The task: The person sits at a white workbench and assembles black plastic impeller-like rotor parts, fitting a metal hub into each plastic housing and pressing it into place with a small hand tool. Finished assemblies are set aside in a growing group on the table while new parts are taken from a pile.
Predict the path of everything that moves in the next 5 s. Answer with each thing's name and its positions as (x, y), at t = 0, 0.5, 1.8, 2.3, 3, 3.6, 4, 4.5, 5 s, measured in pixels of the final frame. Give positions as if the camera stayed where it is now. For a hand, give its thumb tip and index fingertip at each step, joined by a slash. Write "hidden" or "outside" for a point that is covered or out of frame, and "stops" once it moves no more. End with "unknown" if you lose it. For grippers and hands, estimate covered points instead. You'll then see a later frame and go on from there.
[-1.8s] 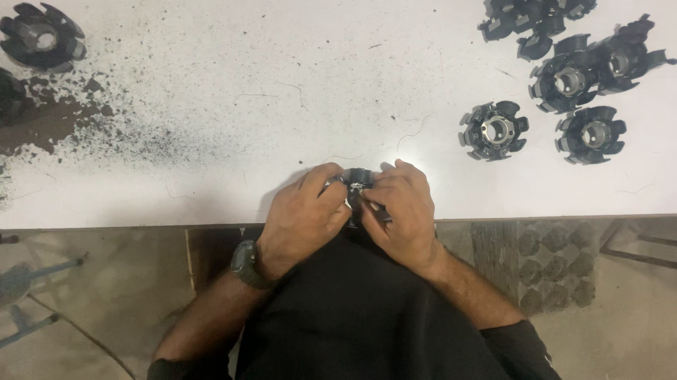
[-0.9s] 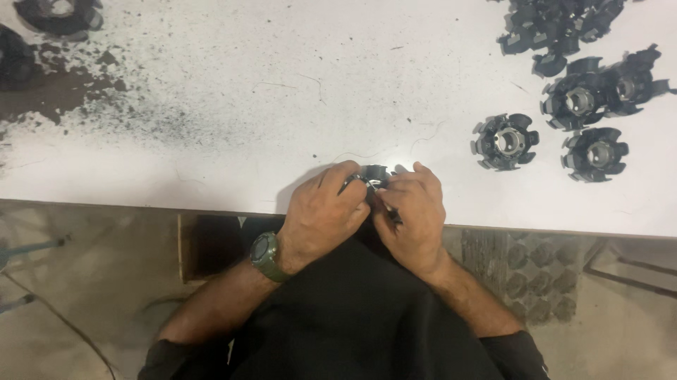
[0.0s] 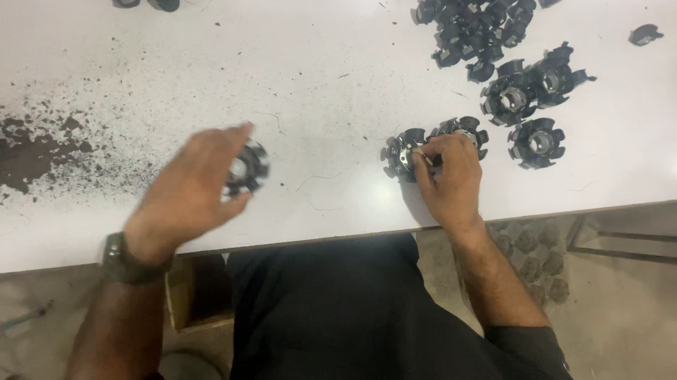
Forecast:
black rotor with metal hub: (408, 155) (410, 148) (430, 143) stops
black rotor with metal hub: (240, 169) (289, 186) (330, 206) (327, 207) (330, 208) (330, 208) (334, 209) (332, 208) (326, 206)
small thin hand tool: (425, 157) (419, 159) (363, 203) (361, 202) (361, 220) (361, 214) (358, 214) (367, 206) (362, 202)
left hand: (245, 187)/(239, 121) (400, 174)/(400, 139) (343, 224)/(323, 196) (318, 229)/(312, 209) (331, 209)/(329, 199) (334, 205)/(329, 202) (335, 205)/(329, 205) (328, 204)/(321, 187) (320, 196)/(319, 185)
right hand: (417, 155)/(426, 152) (414, 159)/(422, 151) (358, 203)/(365, 193) (353, 203)/(362, 193) (351, 217)/(355, 206) (353, 213)/(357, 204) (353, 213)/(355, 205) (359, 204)/(365, 195) (352, 202)/(357, 195)

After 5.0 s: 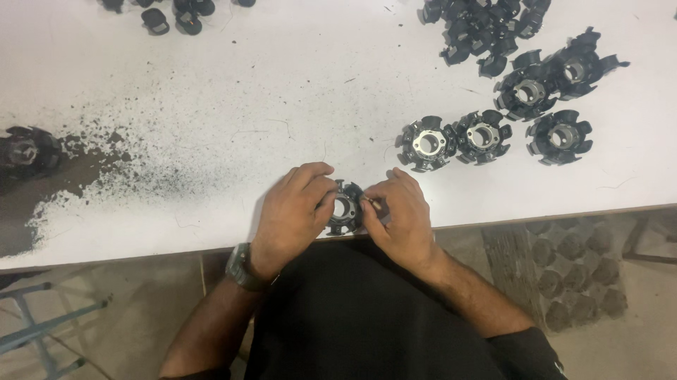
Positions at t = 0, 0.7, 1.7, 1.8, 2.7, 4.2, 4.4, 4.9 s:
black rotor with metal hub: (338, 207) (346, 210) (349, 211) (353, 210) (438, 164) stops
black rotor with metal hub: (25, 153) (25, 153) (25, 153) (25, 153) (271, 170) (324, 208) stops
small thin hand tool: (372, 203) (369, 215) (369, 220) (368, 220) (462, 162) (361, 200) (354, 206) (352, 207)
left hand: (332, 198)/(331, 186) (336, 206)/(334, 196) (339, 212)/(340, 197) (342, 214)/(344, 199) (304, 189)/(262, 129) (316, 218)/(314, 202) (319, 229)/(318, 206) (320, 208)/(319, 193)
right hand: (364, 203)/(367, 196) (360, 215)/(361, 207) (362, 217)/(362, 210) (365, 216)/(365, 210) (453, 160)/(461, 153) (350, 200)/(353, 189) (345, 206)/(350, 194) (342, 206)/(348, 197)

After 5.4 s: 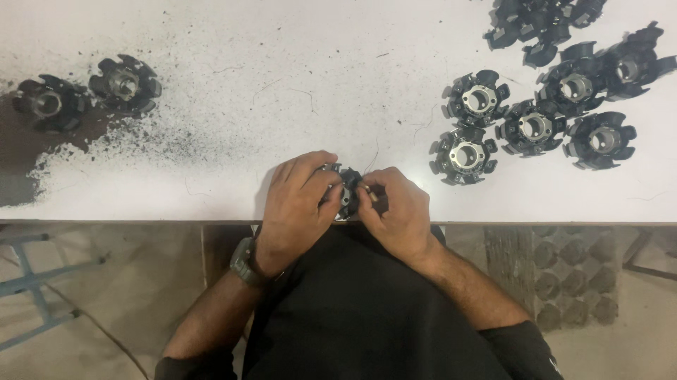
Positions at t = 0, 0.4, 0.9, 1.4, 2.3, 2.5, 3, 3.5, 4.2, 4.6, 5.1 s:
left hand: (335, 191)/(334, 180) (336, 195)/(334, 186) (339, 195)/(335, 187) (340, 190)/(336, 188) (327, 183)/(313, 175) (338, 187)/(328, 172) (330, 184)/(332, 172) (335, 187)/(338, 172) (334, 187)/(333, 175) (330, 193)/(329, 183) (334, 196)/(332, 187)
right hand: (359, 189)/(369, 179) (360, 201)/(364, 190) (358, 201)/(360, 189) (358, 200)/(361, 187) (369, 188)/(374, 181) (363, 189)/(367, 181) (361, 188)/(365, 180) (363, 188)/(365, 178) (358, 201)/(359, 192) stops

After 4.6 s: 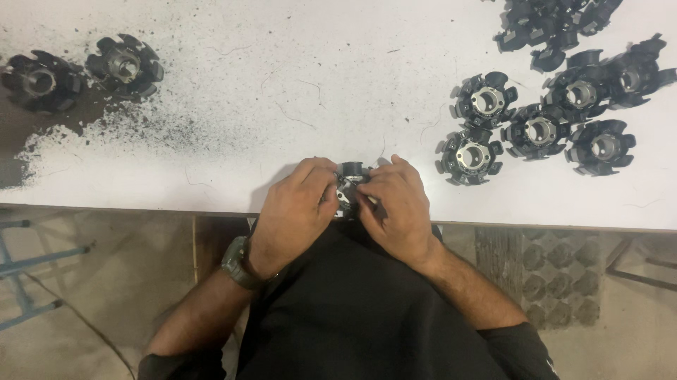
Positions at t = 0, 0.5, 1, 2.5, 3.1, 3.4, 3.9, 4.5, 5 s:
black rotor with metal hub: (349, 190) (353, 188) (421, 110) stops
black rotor with metal hub: (124, 65) (124, 65) (154, 72) (350, 186) stops
small thin hand tool: (370, 198) (365, 196) (397, 167) (376, 196) stops
left hand: (333, 188)/(332, 178) (336, 192)/(334, 182) (199, 73)/(125, 21) (349, 186)/(346, 170) (354, 185)/(350, 178) (349, 182)/(345, 180) (351, 187)/(346, 181) (344, 193)/(342, 187) (346, 185)/(341, 183)
right hand: (359, 197)/(362, 188) (361, 189)/(363, 184) (393, 166)/(400, 159) (369, 194)/(376, 183) (369, 193)/(373, 185) stops

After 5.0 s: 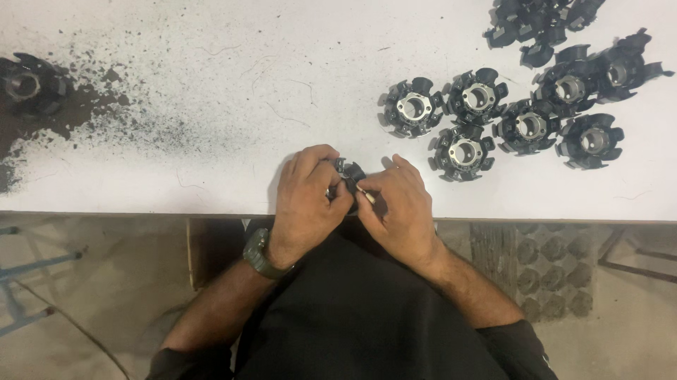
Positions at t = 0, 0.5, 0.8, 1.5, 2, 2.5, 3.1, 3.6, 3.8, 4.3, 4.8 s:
left hand: (339, 184)/(334, 182) (342, 188)/(336, 180) (343, 188)/(337, 183) (342, 186)/(335, 184) (331, 193)/(324, 185) (336, 187)/(334, 178) (338, 186)/(332, 186) (336, 188)/(331, 189) (337, 188)/(333, 187) (316, 174)/(304, 170) (329, 181)/(324, 169)

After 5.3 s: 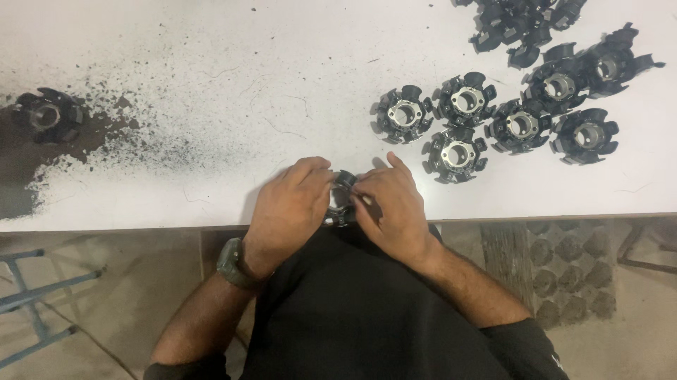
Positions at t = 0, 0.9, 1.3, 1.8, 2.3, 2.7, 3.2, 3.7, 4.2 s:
black rotor with metal hub: (336, 197) (345, 199) (372, 170) (393, 141) stops
black rotor with metal hub: (48, 115) (48, 115) (48, 115) (185, 128) (331, 189) (337, 190) (340, 193) stops
small thin hand tool: (363, 197) (367, 210) (395, 167) (403, 164) (404, 178) (367, 197) (369, 202) stops
left hand: (328, 188)/(330, 176) (334, 198)/(333, 189) (274, 146)/(242, 130) (229, 146)/(191, 85) (346, 231)/(338, 153) (338, 193)/(328, 189) (339, 196)/(335, 187) (345, 198)/(341, 192) (340, 193)/(336, 191)
right hand: (354, 199)/(356, 188) (356, 200)/(359, 195) (387, 168)/(388, 161) (394, 164)/(400, 158) (394, 177)/(402, 169) (362, 197)/(367, 187) (360, 200)/(363, 191) stops

